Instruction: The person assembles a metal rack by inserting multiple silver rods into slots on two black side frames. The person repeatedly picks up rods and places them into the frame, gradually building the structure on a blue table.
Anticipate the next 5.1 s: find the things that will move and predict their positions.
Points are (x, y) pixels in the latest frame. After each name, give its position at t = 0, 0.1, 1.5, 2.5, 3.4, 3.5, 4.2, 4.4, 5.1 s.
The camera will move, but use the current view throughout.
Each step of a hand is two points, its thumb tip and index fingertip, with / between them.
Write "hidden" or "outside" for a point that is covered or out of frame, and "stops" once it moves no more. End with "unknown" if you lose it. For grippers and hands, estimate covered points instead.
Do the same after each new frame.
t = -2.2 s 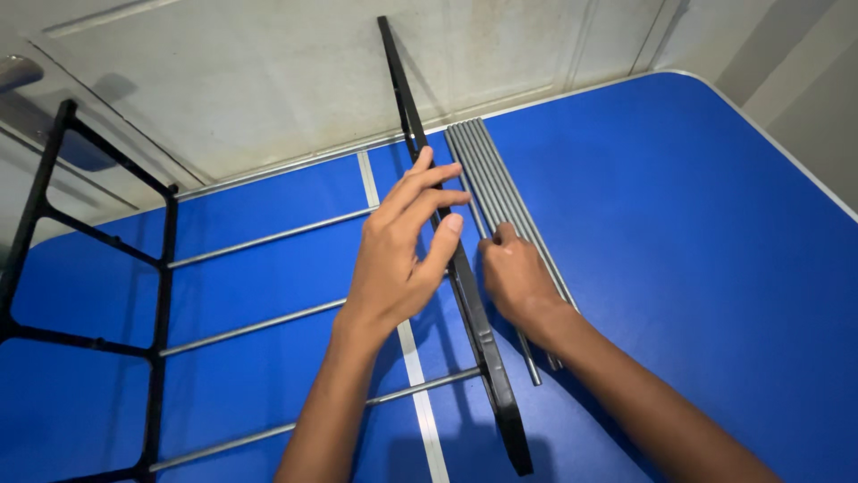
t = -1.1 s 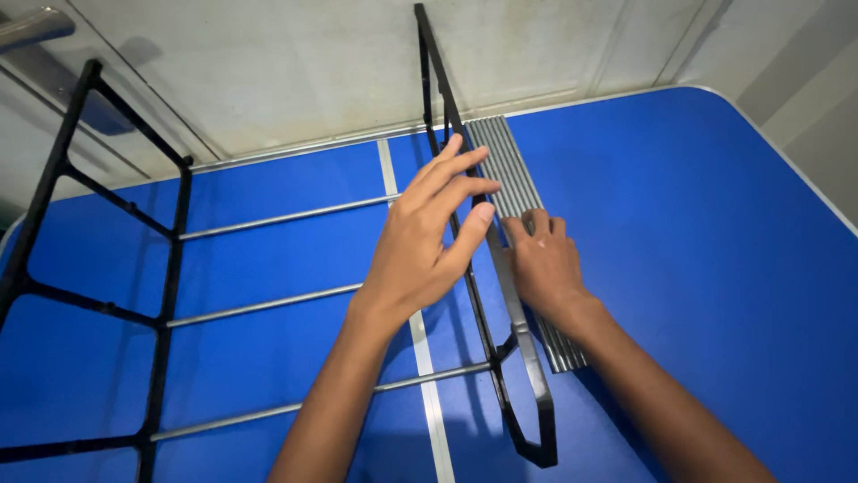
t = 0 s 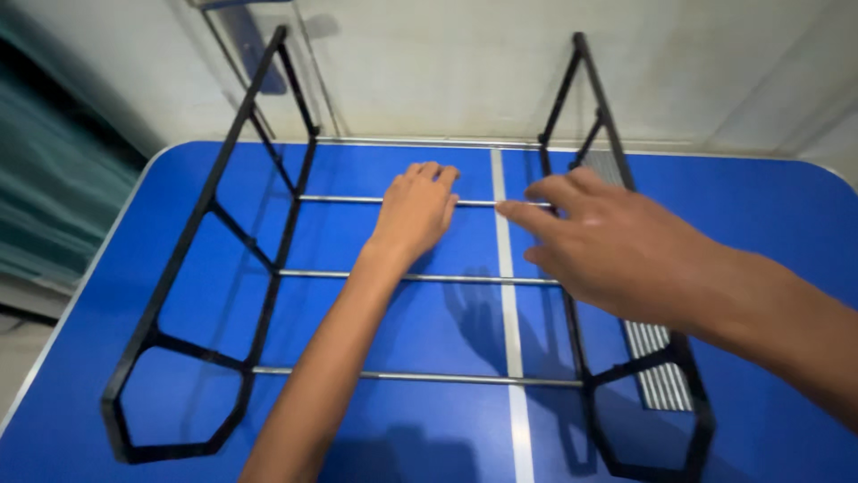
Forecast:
silver metal rod: (429, 142) (429, 142) (429, 142) (433, 215) (422, 224) (422, 224) (425, 229) stops
silver metal rod: (426, 201) (424, 201) (428, 293) (431, 302) stops
black rack side frame: (610, 255) (610, 255) (610, 255) (610, 255) (637, 307) (640, 307) (636, 311) stops
left hand: (453, 199)/(453, 176) (429, 208)/(429, 178) (449, 258)/(449, 239) (451, 211)/(450, 194) (521, 225)/(519, 211) (530, 222)/(529, 210) stops
right hand: (533, 259)/(500, 201) (509, 258)/(475, 207) (468, 289)/(436, 242) (413, 204)/(409, 182) (548, 251)/(559, 222) (548, 255)/(560, 222) (545, 248)/(559, 225) (545, 243)/(560, 223) (545, 251)/(559, 226)

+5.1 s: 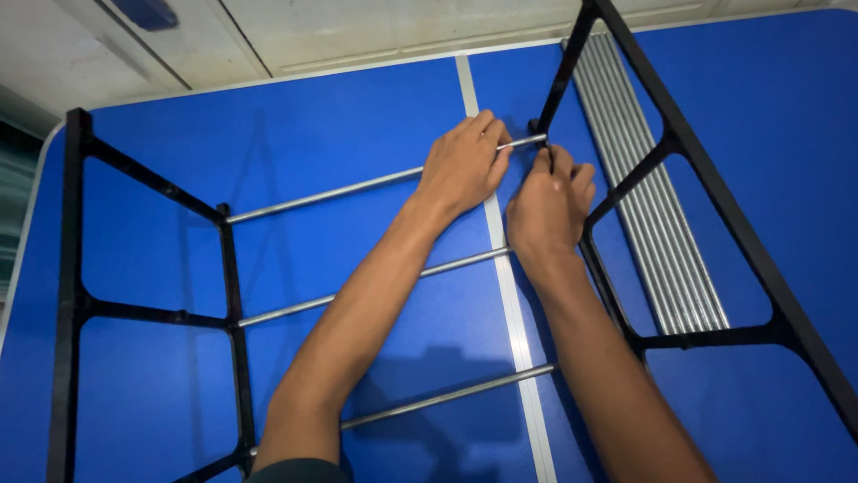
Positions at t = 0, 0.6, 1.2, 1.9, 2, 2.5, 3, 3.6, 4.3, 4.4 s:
silver metal rod: (386, 180) (389, 174) (354, 199) (351, 200) (351, 197) (350, 199) (345, 200) (336, 184) (308, 120) (277, 95)
black rack side frame: (662, 262) (662, 258) (577, 213) stops
black rack side frame: (158, 314) (158, 314) (158, 314) (158, 388) (157, 390) (144, 385) (135, 388) (123, 387) (105, 353) (105, 353)
left hand: (509, 152)/(501, 145) (507, 158)/(501, 133) (289, 197)/(277, 189) (222, 280)/(205, 266) (214, 278)/(194, 266) (214, 284)/(188, 265) (212, 286)/(183, 266) (197, 272)/(170, 257) (179, 239)/(145, 226) (176, 228)/(137, 212)
right hand: (531, 187)/(546, 152) (528, 179)/(534, 161) (391, 175)/(404, 148) (275, 219)/(271, 213) (273, 219)/(272, 213) (270, 219)/(261, 211) (269, 219)/(254, 214) (261, 210)/(244, 205) (231, 188)/(204, 189) (227, 186)/(198, 189)

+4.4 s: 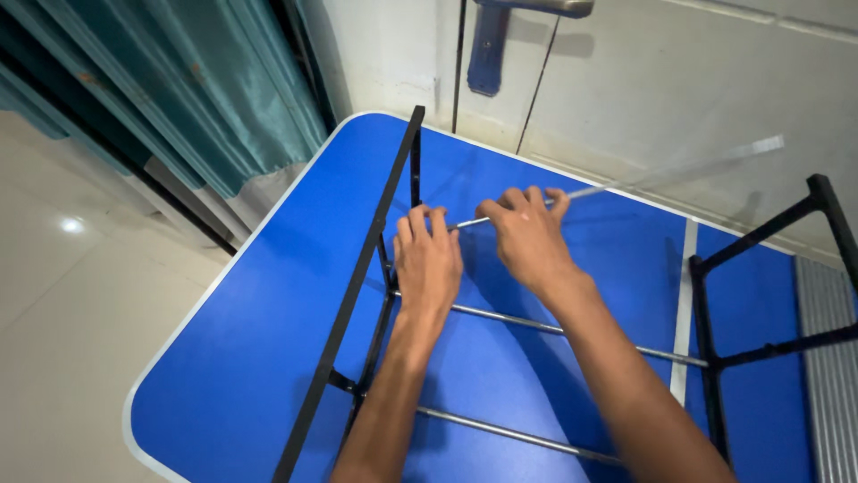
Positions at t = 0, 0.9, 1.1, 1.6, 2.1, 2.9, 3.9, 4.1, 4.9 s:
silver metal rod: (587, 192) outside outside outside outside outside outside outside outside
silver metal rod: (547, 327) (547, 327) (547, 327) (547, 327) (547, 327) (547, 327) (547, 327) (547, 327) (577, 311)
black rack side frame: (778, 352) (778, 352) (778, 352) (778, 352) (778, 352) (778, 352) (778, 352) (778, 352) (777, 424)
left hand: (455, 233)/(442, 211) (781, 148)/(797, 124) outside outside outside outside outside outside (700, 341)/(703, 319)
right hand: (505, 225)/(482, 218) outside outside outside outside outside outside outside (729, 381)/(734, 351)

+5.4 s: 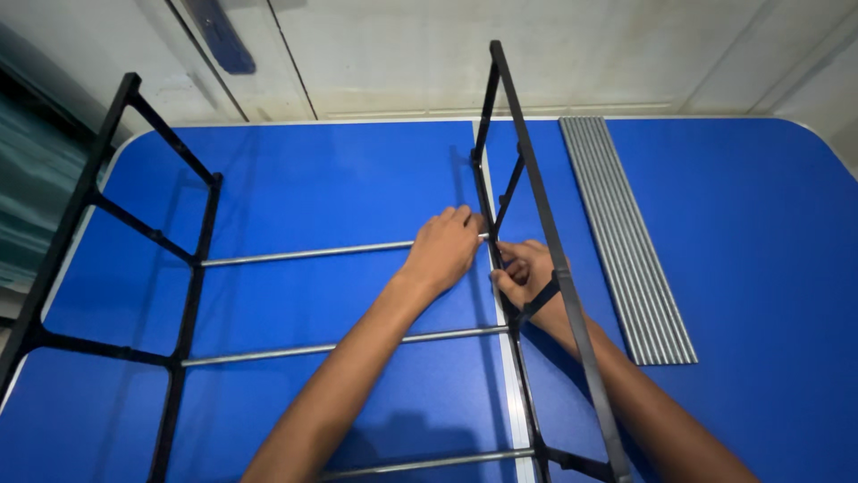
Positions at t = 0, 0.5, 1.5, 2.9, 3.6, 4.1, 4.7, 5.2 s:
silver metal rod: (346, 250) (340, 266) (341, 267) (347, 263) (347, 263) (362, 264) (372, 258) (366, 257)
black rack side frame: (534, 288) (536, 284) (543, 286) (527, 246) stops
black rack side frame: (121, 288) (121, 288) (121, 288) (121, 288) (121, 288) (136, 413) (116, 413) (101, 419)
left hand: (476, 239)/(476, 225) (479, 238)/(476, 228) (481, 238)/(479, 224) (454, 234)/(442, 198) (174, 348)/(128, 321) (212, 364)/(162, 354) (200, 374)/(154, 370) (195, 375)/(148, 372)
right hand: (493, 273)/(496, 242) (495, 267)/(496, 244) (495, 263)/(497, 240) (595, 207)/(581, 181) (178, 358)/(140, 306) (226, 327)/(214, 308) (244, 309)/(232, 299) (241, 308)/(222, 300)

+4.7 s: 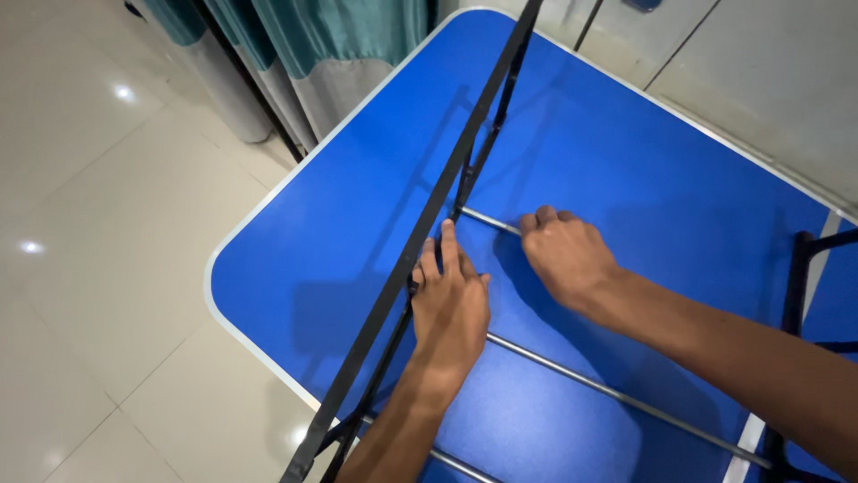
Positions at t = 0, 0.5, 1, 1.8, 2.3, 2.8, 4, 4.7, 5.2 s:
silver metal rod: (617, 268) (615, 266) (630, 271) (630, 278) (648, 265) (702, 246) outside outside outside
black rack side frame: (416, 262) (411, 260) (407, 257) (407, 257) (406, 259) (453, 153) stops
left hand: (488, 279)/(453, 247) (485, 277)/(451, 246) (486, 277)/(454, 246) (482, 275)/(455, 247) (487, 275)/(457, 241) (543, 270)/(532, 238) outside outside outside
right hand: (546, 249)/(538, 232) (553, 249)/(535, 229) (554, 243)/(545, 226) (568, 262)/(548, 238) (588, 241)/(579, 220) (630, 199)/(635, 174) outside outside outside

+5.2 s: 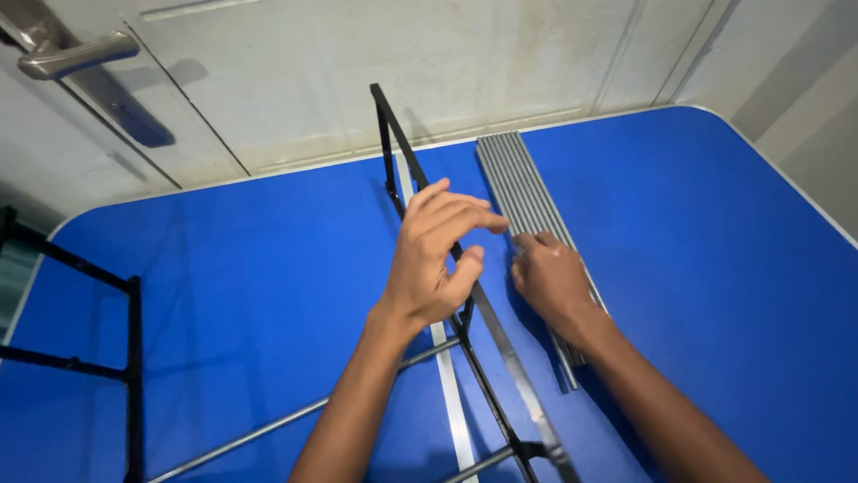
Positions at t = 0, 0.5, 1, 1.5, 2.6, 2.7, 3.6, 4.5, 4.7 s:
silver metal rod: (306, 411) (306, 411) (306, 411) (306, 411) (308, 359) (305, 360) (302, 351) stops
black rack side frame: (469, 295) (469, 295) (469, 295) (469, 295) (462, 276) (460, 277) (458, 262) (453, 265) (464, 262)
left hand: (479, 251)/(498, 226) (481, 256)/(499, 233) (480, 257)/(500, 232) (483, 246)/(499, 222) (428, 321)/(432, 300) (437, 319)/(435, 299) (436, 300)/(428, 292) (439, 316)/(433, 304) (436, 315)/(429, 302)
right hand: (514, 259)/(515, 238) (516, 258)/(515, 246) (515, 259)/(512, 237) (507, 263)/(505, 237) (449, 315)/(445, 284) (449, 315)/(445, 284) (452, 319)/(451, 292) stops

